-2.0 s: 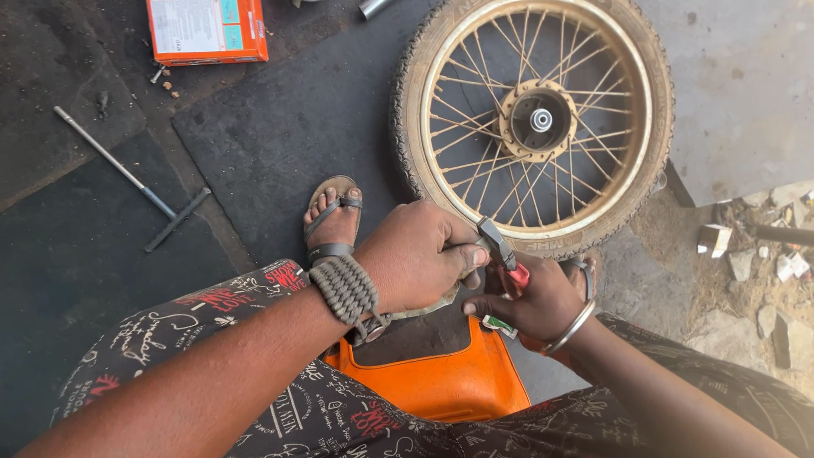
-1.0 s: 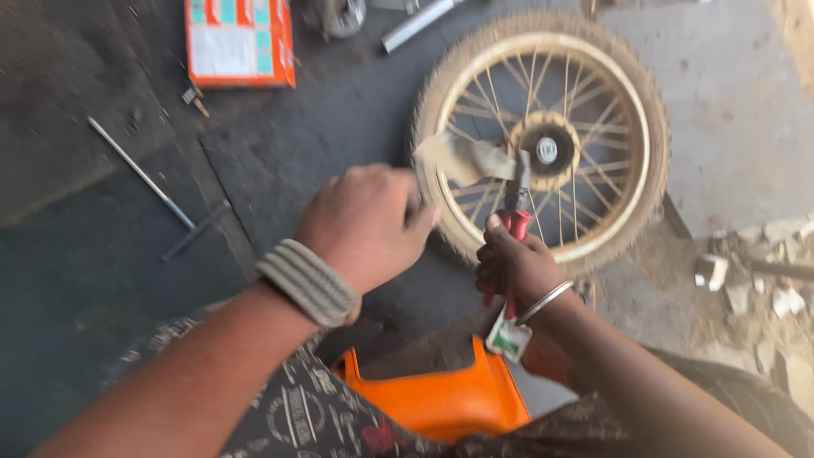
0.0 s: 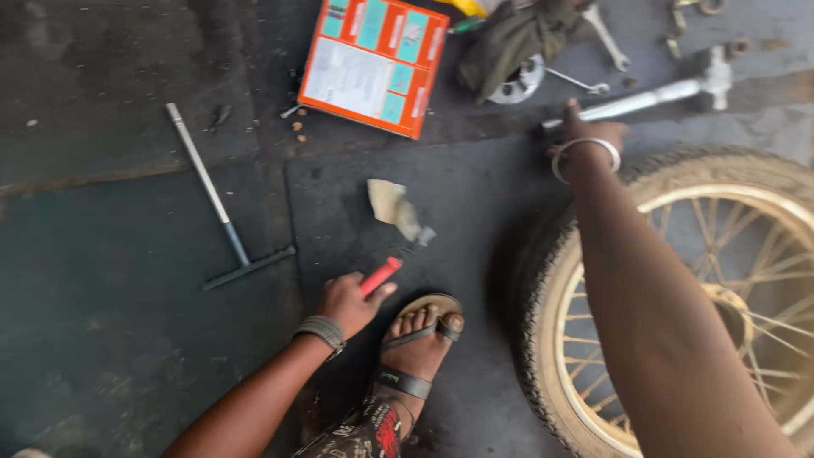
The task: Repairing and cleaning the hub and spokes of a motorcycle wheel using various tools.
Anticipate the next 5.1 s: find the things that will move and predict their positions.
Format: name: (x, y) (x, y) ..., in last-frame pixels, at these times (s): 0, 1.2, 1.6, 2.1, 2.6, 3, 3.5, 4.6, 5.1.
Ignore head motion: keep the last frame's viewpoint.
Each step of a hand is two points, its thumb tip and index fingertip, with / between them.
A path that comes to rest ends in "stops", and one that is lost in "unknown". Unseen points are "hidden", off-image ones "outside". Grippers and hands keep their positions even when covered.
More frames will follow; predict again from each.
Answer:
red-handled pliers: (392, 263) (418, 257) (418, 260) (421, 267) (421, 268) (427, 281) outside outside outside
steel hammer: (649, 98) (474, 333) (510, 350) (507, 327) (489, 288) (491, 275) stops
beige sheet scrap: (393, 206) (403, 238) (402, 237) (408, 246) (414, 240) (379, 246) hidden hidden hidden
left hand: (397, 291)/(366, 299) (385, 284)/(379, 277) (386, 284)/(379, 273) (389, 292)/(382, 276) (387, 301)/(385, 292) (428, 345)/(407, 315) outside outside outside
right hand: (567, 108)/(594, 127) (450, 322)/(457, 323) (466, 324)/(480, 329) (468, 332)/(481, 330) (471, 299)/(492, 295) (431, 319)/(440, 291) outside outside outside

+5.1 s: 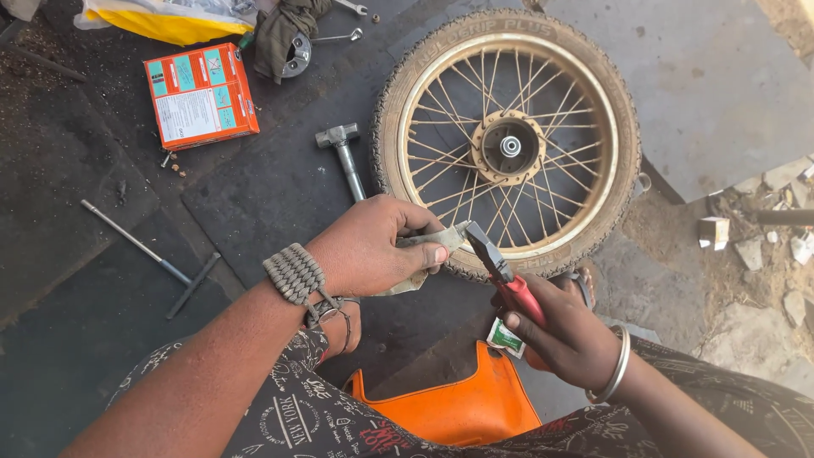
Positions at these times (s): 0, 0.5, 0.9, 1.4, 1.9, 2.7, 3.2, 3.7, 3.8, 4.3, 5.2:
red-handled pliers: (507, 280) (507, 286) (517, 304) (513, 301) (509, 272) (535, 266) (498, 266) (497, 270) (500, 272) (483, 236) (483, 230)
beige sheet scrap: (421, 261) (408, 284) (377, 322) (390, 305) (400, 291) (254, 175) (276, 184) stops
tiny metal strip: hidden hidden hidden (451, 276) (466, 257) (486, 230) (453, 225) (439, 238) (442, 238) (454, 203) (461, 195)
left hand: (445, 251)/(445, 252) (444, 262)/(441, 267) (429, 314)/(423, 312) (431, 272)/(417, 278) (429, 269)/(428, 268) (274, 184)/(265, 179) (303, 186)/(287, 179) (436, 239)/(433, 235) (435, 243)/(431, 239) (444, 204)/(447, 207) (454, 197)/(455, 203)
right hand: (507, 319)/(502, 298) (511, 322)/(505, 281) (526, 350)/(519, 288) (528, 338)/(513, 296) (516, 295)/(515, 265) (547, 312)/(532, 304) (504, 303)/(495, 287) (510, 305)/(492, 264) (510, 304)/(493, 263) (481, 272)/(466, 254) (472, 268)/(462, 252)

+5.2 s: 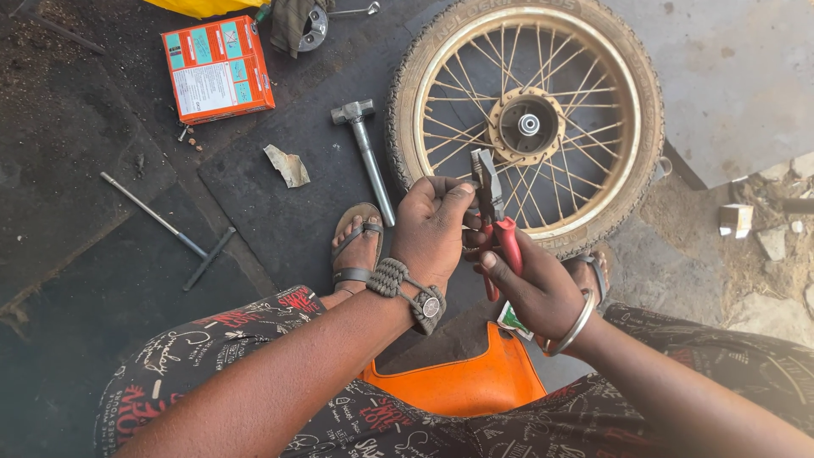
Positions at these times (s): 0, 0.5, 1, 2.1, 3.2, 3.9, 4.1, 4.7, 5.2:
red-handled pliers: (496, 221) (499, 223) (495, 234) (507, 242) (517, 257) (538, 239) (571, 246) (555, 277) (554, 275)
tiny metal strip: (474, 184) (477, 188) (470, 201) (476, 198) (480, 193) (504, 204) (511, 208) (531, 217) (526, 219)
left hand: (467, 187)/(469, 193) (467, 182)/(472, 192) (473, 204)/(472, 215) (470, 198)/(473, 206) (473, 194)/(477, 200) (471, 192)/(469, 204) (486, 199)/(482, 211) (526, 216)/(525, 224) (521, 215)/(522, 225)
right hand: (484, 259)/(474, 243) (483, 258)/(479, 241) (461, 286)/(492, 272) (490, 261)/(475, 258) (502, 275)/(501, 299) (521, 257)/(519, 277) (554, 263)/(546, 277) (535, 298)/(530, 275) (535, 295)/(535, 274)

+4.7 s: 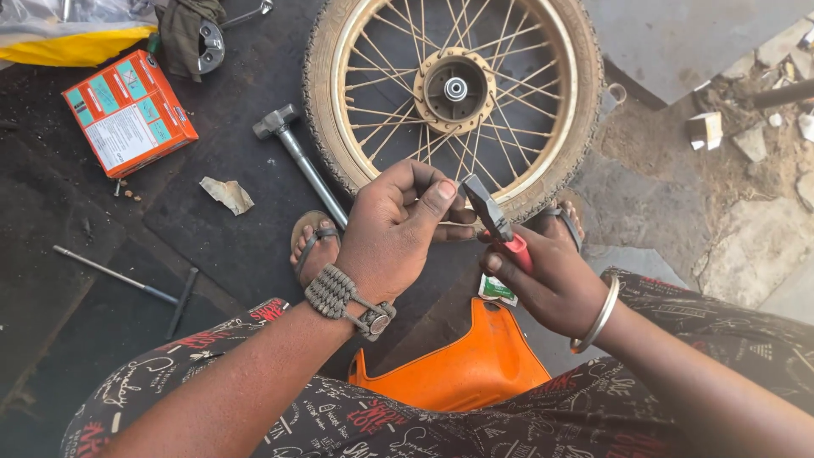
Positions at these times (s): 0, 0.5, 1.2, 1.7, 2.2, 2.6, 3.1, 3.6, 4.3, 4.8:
red-handled pliers: (506, 238) (505, 236) (532, 217) outside (802, 144) (494, 187) (490, 187) (490, 183) (486, 190) (485, 191)
tiny metal strip: (463, 183) (459, 186) hidden hidden hidden (451, 158) (444, 151) (441, 148) (450, 150) hidden
left hand: (449, 186)/(454, 194) (446, 186)/(452, 195) (450, 187)/(453, 193) (462, 192)/(453, 203) (452, 166)/(456, 169) (428, 153)/(435, 145) (426, 151)/(433, 143) (424, 156)/(431, 143) (438, 159)/(442, 148) (441, 160)/(446, 155)
right hand: (488, 265)/(482, 241) (488, 262)/(488, 239) (524, 234)/(513, 251) outside (768, 172)/(749, 171) (492, 221)/(476, 217) (479, 220)/(458, 208) (483, 219)/(458, 202) (470, 220)/(464, 220) (465, 221)/(462, 217)

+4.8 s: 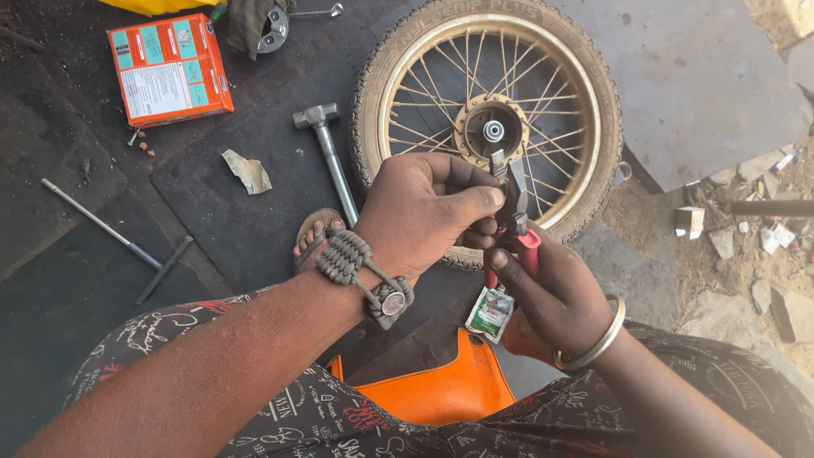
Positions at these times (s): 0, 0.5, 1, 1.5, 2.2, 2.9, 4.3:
red-handled pliers: (516, 233) (512, 234) (511, 235) (515, 231) (510, 234) (508, 240) (377, 140)
left hand: (493, 195)/(495, 191) (489, 196)/(485, 195) (484, 193)/(480, 191) (485, 196)/(486, 189) (489, 194)/(487, 198) (488, 200)/(487, 199) (359, 221)/(357, 203)
right hand: (495, 256)/(488, 252) (489, 254)/(491, 258) (486, 254)/(493, 253) (488, 252)/(488, 239) (489, 259)/(486, 248) (485, 263)/(488, 250) (375, 129)/(360, 150)

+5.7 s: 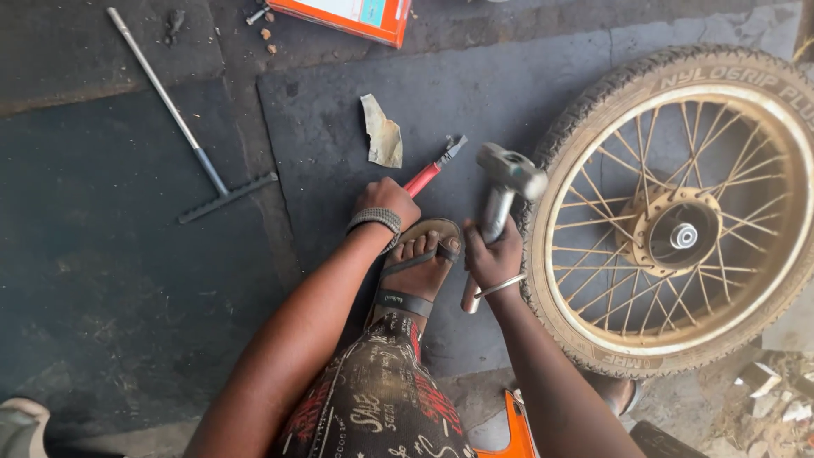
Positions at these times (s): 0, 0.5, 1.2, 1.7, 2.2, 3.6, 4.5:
red-handled pliers: (431, 170) (428, 168) (420, 173) (414, 168) (403, 175) (419, 172) (433, 185)
steel hammer: (496, 214) (517, 196) (493, 215) (484, 198) (473, 200) (464, 215) (474, 208)
left hand: (406, 204)/(397, 198) (403, 202)/(392, 194) (399, 207)/(389, 199) (403, 204)/(389, 204) (406, 206)/(401, 236) (432, 211)/(431, 213) (429, 241)/(444, 211)
right hand: (465, 219)/(479, 221) (482, 208)/(490, 206) (471, 237)/(480, 234) (465, 218)/(468, 217) (456, 230)/(481, 212) (445, 258)/(453, 249) (461, 255)/(463, 250)

